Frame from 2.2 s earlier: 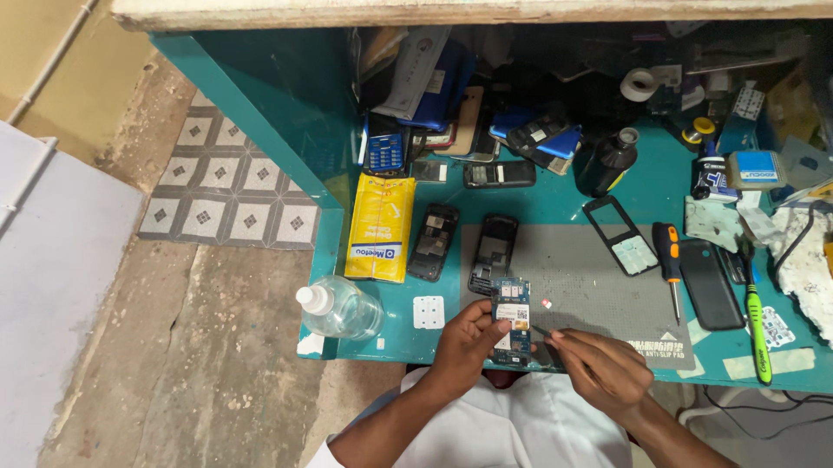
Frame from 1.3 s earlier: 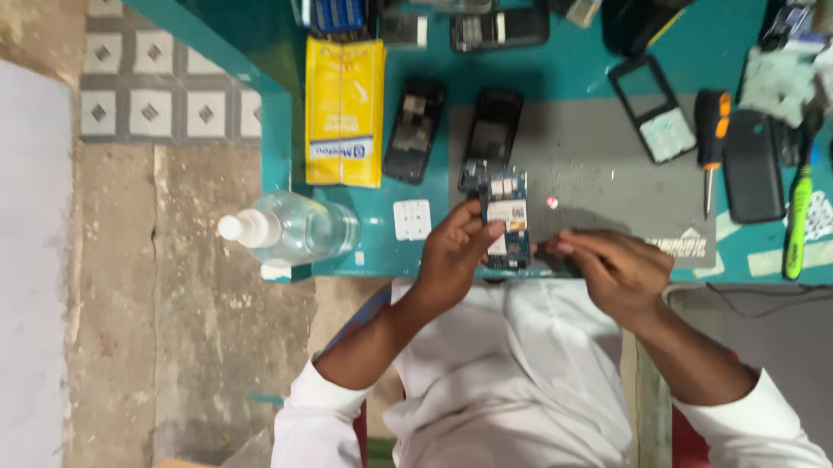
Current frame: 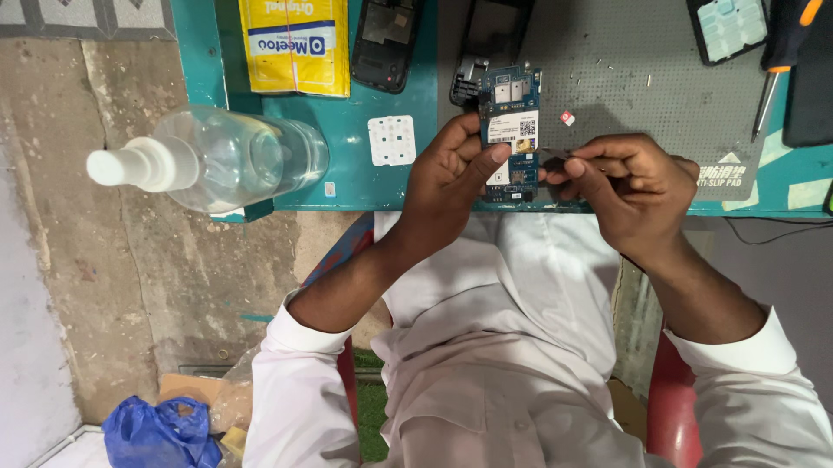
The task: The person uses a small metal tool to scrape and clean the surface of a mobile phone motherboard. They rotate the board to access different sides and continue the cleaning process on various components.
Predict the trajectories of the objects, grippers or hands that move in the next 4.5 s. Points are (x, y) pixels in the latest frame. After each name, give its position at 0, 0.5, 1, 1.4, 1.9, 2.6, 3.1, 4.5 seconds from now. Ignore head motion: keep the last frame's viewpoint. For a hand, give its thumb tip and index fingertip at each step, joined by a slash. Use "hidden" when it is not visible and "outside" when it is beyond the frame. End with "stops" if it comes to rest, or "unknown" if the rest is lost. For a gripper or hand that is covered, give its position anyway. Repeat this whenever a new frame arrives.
small metal blade tool: (557, 153) (552, 158) (535, 158) (529, 159) (531, 157) (532, 156) (534, 166) (536, 157)
left hand: (502, 151)/(509, 120) (504, 150)/(510, 115) (509, 161)/(510, 113) (511, 159)/(511, 107) (518, 160)/(506, 101) (519, 164)/(500, 93) (511, 171)/(506, 108) (507, 162)/(504, 108)
right hand: (578, 156)/(579, 149) (565, 163)/(575, 154) (553, 168)/(557, 171) (546, 168)/(546, 168) (546, 164)/(546, 172) (543, 163)/(548, 173) (549, 173)/(557, 174) (548, 173)/(555, 162)

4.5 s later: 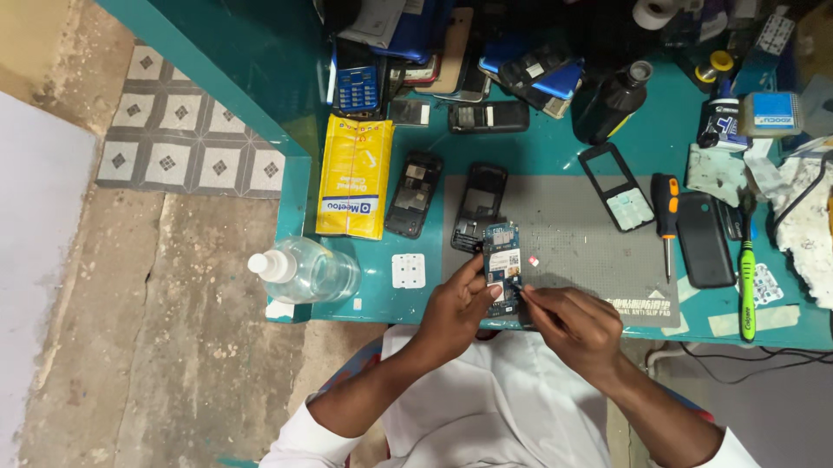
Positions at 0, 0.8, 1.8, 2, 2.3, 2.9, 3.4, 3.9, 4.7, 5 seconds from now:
blue phone motherboard: (502, 268) (501, 269) (500, 270) (502, 267) (510, 277) (519, 281) (516, 282) (515, 283) (516, 291) (510, 297)
small metal blade tool: (518, 286) (514, 285) (520, 290) (540, 281) (543, 278) (547, 276) (548, 278) (547, 280) (550, 291) (541, 298)
left hand: (497, 289)/(493, 251) (496, 291)/(494, 252) (493, 288)/(492, 255) (491, 289)/(492, 253) (494, 296)/(498, 262) (495, 299)/(498, 268) (493, 301)/(496, 268) (494, 302)/(495, 270) (487, 309)/(497, 279) (487, 312)/(492, 286)
right hand: (528, 298)/(532, 290) (529, 298)/(531, 288) (536, 297)/(536, 286) (555, 281)/(551, 276) (558, 274)/(557, 276) (563, 270)/(565, 271) (563, 274)/(565, 274) (562, 276)/(565, 276) (566, 291)/(565, 281) (556, 301)/(555, 290)

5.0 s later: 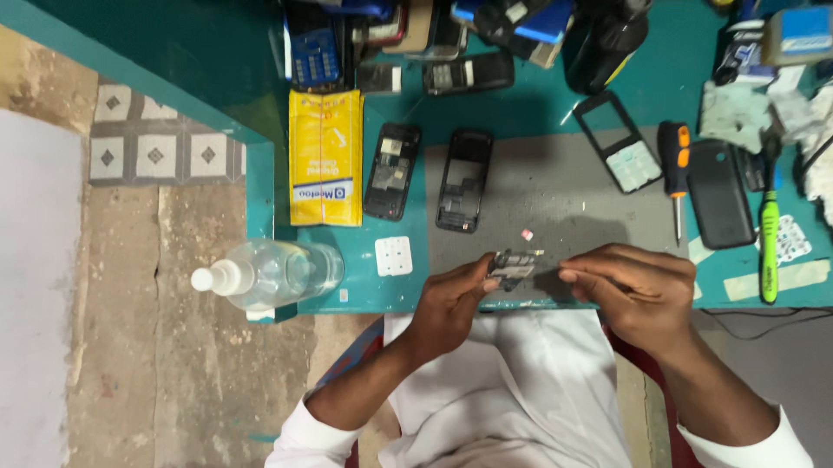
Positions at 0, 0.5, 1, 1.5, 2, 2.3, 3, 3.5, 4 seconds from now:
blue phone motherboard: (517, 266) (520, 264) (517, 267) (513, 258) (514, 251) (510, 253) (495, 254) (487, 252) (484, 252)
small metal blade tool: (551, 269) (553, 260) (549, 260) (548, 255) (549, 251) (540, 251) (546, 268) (551, 247) (549, 250)
left hand: (491, 286)/(496, 255) (485, 285)/(495, 258) (496, 283)/(504, 252) (493, 276)/(500, 249) (492, 271)/(500, 247) (491, 270)/(499, 247) (476, 257)/(493, 247) (470, 254)/(491, 242) (465, 254)/(494, 239)
right hand: (569, 271)/(567, 259) (575, 264)/(565, 261) (570, 260)/(564, 253) (563, 253)/(565, 247) (558, 252)/(567, 247) (553, 250)/(560, 250) (569, 264)/(573, 251) (566, 248)/(572, 244) (570, 249)/(572, 247)

